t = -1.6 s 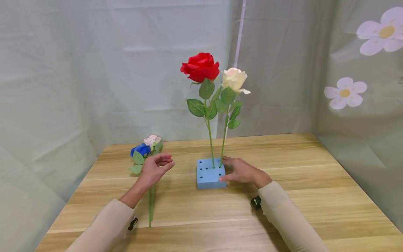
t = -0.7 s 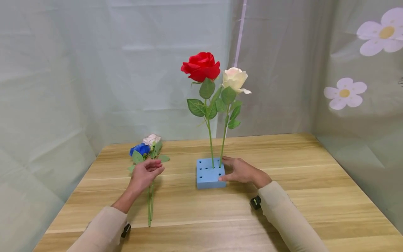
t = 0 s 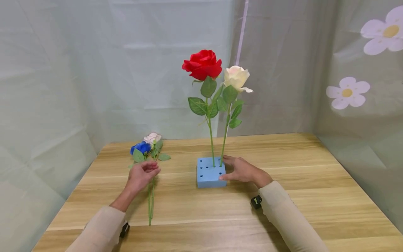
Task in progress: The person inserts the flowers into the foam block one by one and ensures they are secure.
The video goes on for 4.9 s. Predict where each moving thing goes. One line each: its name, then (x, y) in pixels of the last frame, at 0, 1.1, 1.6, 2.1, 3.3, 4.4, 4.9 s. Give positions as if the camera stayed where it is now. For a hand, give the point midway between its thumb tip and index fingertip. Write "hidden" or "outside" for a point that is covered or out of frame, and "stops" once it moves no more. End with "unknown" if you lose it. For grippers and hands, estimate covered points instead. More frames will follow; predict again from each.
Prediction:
pale pink rose: (154, 157) (156, 160) (157, 161) (157, 161) (161, 139) (166, 125) (168, 119)
left hand: (150, 167) (146, 172) (147, 171) (149, 169) (155, 156) (161, 141) (164, 138)

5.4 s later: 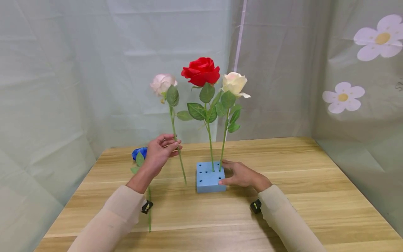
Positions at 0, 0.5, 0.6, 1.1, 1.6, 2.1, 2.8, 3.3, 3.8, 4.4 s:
pale pink rose: (173, 120) (177, 116) (178, 116) (186, 119) (192, 119) (196, 119) (199, 126) stops
left hand: (170, 140) (176, 138) (178, 138) (185, 140) (190, 139) (194, 139) (197, 146) (193, 144) (187, 144) (178, 147)

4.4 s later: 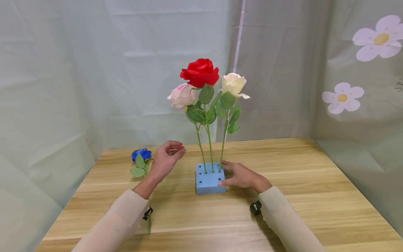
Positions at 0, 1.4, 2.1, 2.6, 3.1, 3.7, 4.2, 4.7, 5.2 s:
blue rose: (146, 173) (146, 173) (146, 173) (146, 173) (148, 174) (155, 178) stops
left hand: (177, 148) (159, 164) (145, 169) (146, 176) (143, 179) (148, 187) (150, 192) stops

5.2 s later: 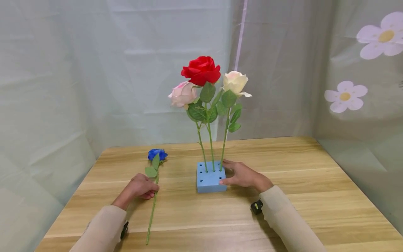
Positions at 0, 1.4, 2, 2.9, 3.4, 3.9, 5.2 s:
blue rose: (157, 181) (153, 160) (158, 148) (158, 129) (162, 122) (167, 122) (174, 123)
left hand: (149, 191) (147, 166) (153, 154) (160, 141) (165, 136) (171, 136) (176, 138)

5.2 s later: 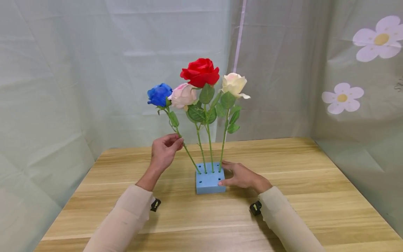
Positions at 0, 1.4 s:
blue rose: (174, 125) (184, 132)
left hand: (176, 139) (186, 147)

